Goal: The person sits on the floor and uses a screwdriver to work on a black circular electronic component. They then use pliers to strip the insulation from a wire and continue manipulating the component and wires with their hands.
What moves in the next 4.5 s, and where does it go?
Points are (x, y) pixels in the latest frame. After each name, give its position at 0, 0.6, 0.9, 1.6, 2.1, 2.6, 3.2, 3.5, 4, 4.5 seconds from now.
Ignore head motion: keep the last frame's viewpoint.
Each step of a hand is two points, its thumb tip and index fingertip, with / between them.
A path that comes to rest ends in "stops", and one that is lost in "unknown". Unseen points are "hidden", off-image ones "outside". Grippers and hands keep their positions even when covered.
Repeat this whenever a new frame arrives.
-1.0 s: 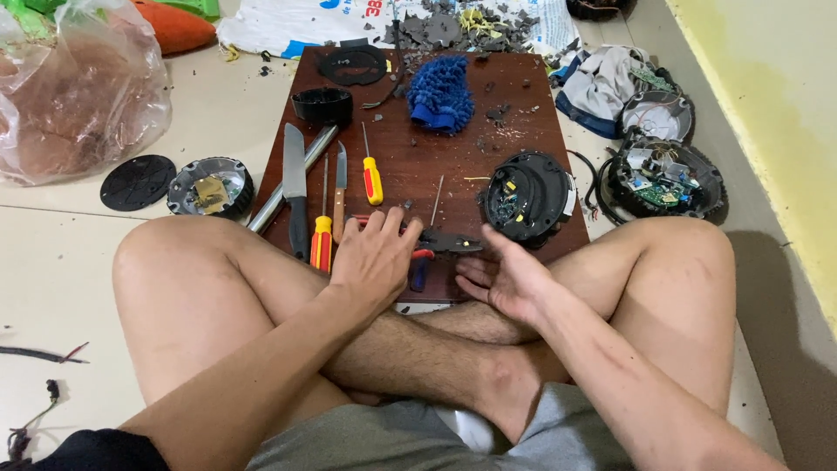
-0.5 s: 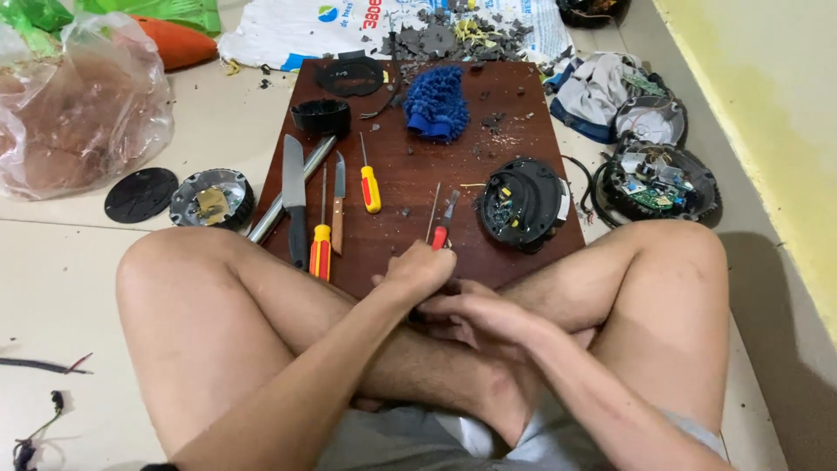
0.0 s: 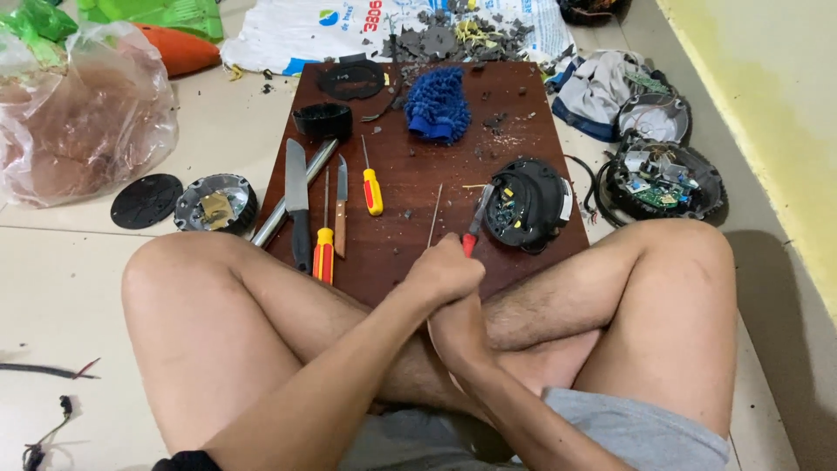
red and black pliers: (469, 241) (485, 244) (437, 239) (396, 233) (390, 247) stops
small brass and plastic piece: (489, 190) (506, 195) (483, 229) (483, 247) (469, 252) (456, 270) (459, 275) (456, 272) stops
left hand: (470, 269)/(459, 258) (479, 258)/(464, 257) (419, 248)/(420, 234) (400, 249)/(388, 231) (441, 264)/(444, 255) (456, 279)/(460, 266) (465, 284)/(464, 272) (463, 281)/(462, 269) (458, 286)/(455, 274) (454, 273)/(456, 261)
right hand: (426, 302)/(455, 264) (424, 302)/(438, 278) (498, 218)/(472, 246) (483, 248)/(475, 250) (470, 260)/(470, 248) (458, 270)/(457, 267) (454, 269)/(456, 276) (461, 270)/(454, 278) (459, 277)/(462, 284) (467, 268)/(456, 266)

